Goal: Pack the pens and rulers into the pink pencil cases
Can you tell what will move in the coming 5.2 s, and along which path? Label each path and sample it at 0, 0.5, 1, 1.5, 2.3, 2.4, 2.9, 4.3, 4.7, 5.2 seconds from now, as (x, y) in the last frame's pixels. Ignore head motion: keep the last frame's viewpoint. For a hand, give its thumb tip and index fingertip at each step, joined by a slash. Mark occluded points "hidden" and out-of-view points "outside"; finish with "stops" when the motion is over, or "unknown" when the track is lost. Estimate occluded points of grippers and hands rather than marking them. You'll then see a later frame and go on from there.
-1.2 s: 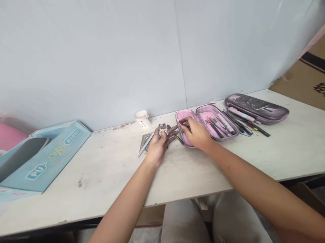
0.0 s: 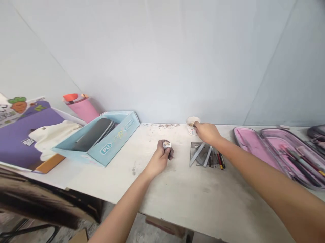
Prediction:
white paper cup: (193, 126) (171, 142) (173, 141) (174, 145) (174, 145) (174, 145) (174, 145) (186, 124) (187, 120) (187, 120)
small white pencil sharpener: (167, 144) (168, 141) (169, 138) (170, 134) (170, 135) (171, 136) (170, 135) (170, 137) (207, 123) (288, 119)
left hand: (169, 146)/(169, 145) (161, 142)/(165, 134) (163, 142)/(167, 135) (165, 142)/(169, 133) (169, 141)/(171, 136) (170, 142)/(171, 137) (169, 140)/(170, 135) (173, 140)/(173, 137) (211, 127)/(209, 120) (283, 125)/(283, 117)
right hand: (196, 129)/(194, 127) (179, 146)/(179, 144) (178, 145)/(178, 141) (176, 136)/(175, 134) (174, 138)/(175, 137) (174, 139)/(174, 138) (178, 136)/(177, 135) (189, 122)/(188, 122) (213, 124)/(210, 121) (294, 124)/(289, 120)

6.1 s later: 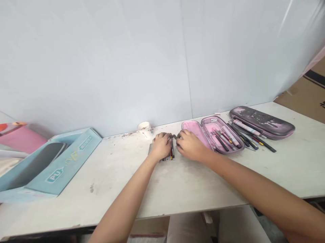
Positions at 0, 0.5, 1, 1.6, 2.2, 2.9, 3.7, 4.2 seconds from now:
red and black pencil: (172, 153) (171, 148) (219, 132) (224, 133) (224, 133) (224, 133) (224, 133) hidden
slim black pen: (175, 137) (175, 137) (175, 137) (175, 137) (175, 137) (193, 142) (198, 140) (201, 136)
left hand: (171, 140)/(173, 137) (169, 152)/(170, 154) (217, 135)/(220, 134) (175, 141)/(177, 138) (172, 150)/(174, 143) (187, 146)/(185, 146) (197, 144)/(199, 140) (189, 143)/(189, 132)
right hand: (177, 147)/(177, 144) (173, 154)/(174, 152) (220, 136)/(222, 134) (223, 140)/(226, 140) (178, 146)/(180, 142) (201, 141)/(203, 141) (207, 142)/(206, 142) (214, 136)/(210, 134)

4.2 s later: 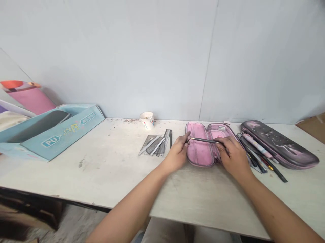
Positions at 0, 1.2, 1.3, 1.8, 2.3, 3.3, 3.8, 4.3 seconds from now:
slim black pen: (204, 140) (220, 136) (233, 133) (219, 144) (219, 144) hidden hidden hidden
black pen with grey cap: (171, 139) (171, 139) (171, 139) (171, 139) (169, 137) (229, 138) (228, 146) (228, 146)
long transparent set square: (149, 144) (149, 144) (149, 144) (149, 144) (149, 144) (149, 144) (156, 140) (146, 143)
left hand: (188, 144)/(192, 133) (193, 145)/(201, 132) (186, 140)/(190, 128) (176, 143)/(169, 139) (171, 145)/(165, 141) (229, 151)/(226, 143) (159, 139)/(156, 136) (149, 146)/(143, 147)
right hand: (218, 145)/(214, 142) (227, 141)/(226, 139) (234, 139)/(236, 137) (198, 148)/(200, 147) (179, 148)/(182, 148) (234, 142)/(237, 142) (221, 146)/(222, 144) (152, 147)/(155, 146)

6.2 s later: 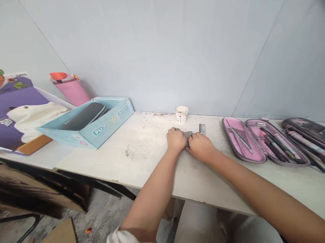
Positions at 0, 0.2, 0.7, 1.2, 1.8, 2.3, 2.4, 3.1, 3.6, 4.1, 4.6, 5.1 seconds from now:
transparent protractor: (187, 137) (187, 136) (232, 123) (247, 133) (245, 136) (243, 138) (243, 138) hidden hidden hidden hidden hidden
short straight ruler: (202, 129) (202, 129) (202, 129) (202, 129) (202, 129) (204, 138) (205, 133) (253, 126) (252, 134) (252, 134) (252, 134) hidden
small transparent set square: (198, 138) (198, 138) (198, 138) (198, 138) (198, 138) (198, 138) (198, 138) (198, 138) (184, 133) (185, 141) (212, 133) (252, 129)
left hand: (182, 133)/(180, 133) (185, 132)/(180, 136) (238, 136)/(236, 128) (244, 140)/(237, 129) (194, 125)/(193, 121) (195, 126)/(207, 130) (198, 128)/(212, 133) (246, 125)/(241, 123) (187, 137)/(184, 135) (185, 146)/(180, 144) (214, 141)/(212, 136) (235, 128)/(242, 125)
right hand: (186, 146)/(190, 142) (189, 145)/(188, 143) (240, 129)/(230, 119) (242, 138)/(244, 131) (229, 136)/(223, 131) (205, 135)/(205, 135) (206, 139)/(206, 137) (238, 138)/(233, 134) (242, 139)/(237, 136) (202, 148)/(199, 145) (218, 138)/(217, 133) (263, 130)/(257, 129)

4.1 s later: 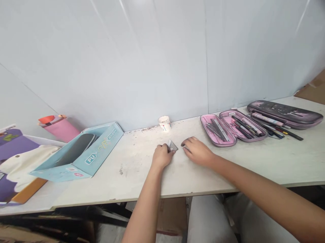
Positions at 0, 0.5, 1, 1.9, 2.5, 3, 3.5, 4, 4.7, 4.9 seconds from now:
small transparent set square: (173, 146) (188, 133) (220, 121) (215, 145) (215, 145) hidden hidden hidden hidden hidden
pink-lined zip pencil case: (232, 128) (232, 128) (232, 128) (209, 140) (213, 138) (214, 125) (192, 128) (188, 141) (188, 141) (194, 142)
left hand: (173, 151)/(169, 151) (190, 140)/(189, 136) (208, 124)/(213, 120) (207, 160)/(207, 145) (220, 157)/(216, 139) (227, 126)/(216, 118) (207, 122)/(193, 117) (203, 137)/(189, 130) (206, 140)/(191, 134) (217, 141)/(201, 134)
right hand: (185, 149)/(183, 147) (194, 136)/(193, 133) (228, 120)/(223, 120) (233, 121)/(235, 124) (229, 116)/(230, 120) (240, 107)/(229, 115) (217, 133)/(212, 126) (218, 144)/(214, 142) (218, 137)/(217, 136) (229, 130)/(228, 129)

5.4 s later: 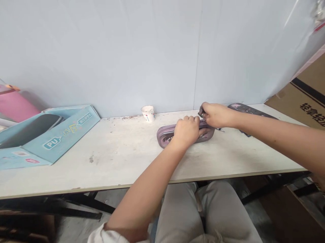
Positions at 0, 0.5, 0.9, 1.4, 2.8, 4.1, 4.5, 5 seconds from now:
pink-lined zip pencil case: (185, 133) (185, 132) (178, 134) (178, 134) (157, 119) (103, 139) stops
dark purple zip pencil case: (249, 111) (249, 111) (249, 111) (249, 111) (249, 111) (249, 112) (244, 113) (219, 114)
bunch of assorted pens: (244, 126) (244, 126) (244, 126) (244, 126) (244, 126) (244, 126) (235, 117) (210, 118)
left hand: (206, 129)/(195, 124) (195, 119)/(191, 122) (156, 124)/(161, 122) (145, 126)/(157, 125) (141, 145)/(131, 131) (237, 134)/(230, 124) (260, 128)/(242, 113) (224, 128)/(214, 115)
right hand: (204, 120)/(201, 117) (198, 116)/(195, 117) (189, 125)/(188, 123) (190, 132)/(191, 123) (156, 145)/(160, 134) (269, 109)/(264, 108) (254, 110)/(252, 107) (226, 113)/(226, 111)

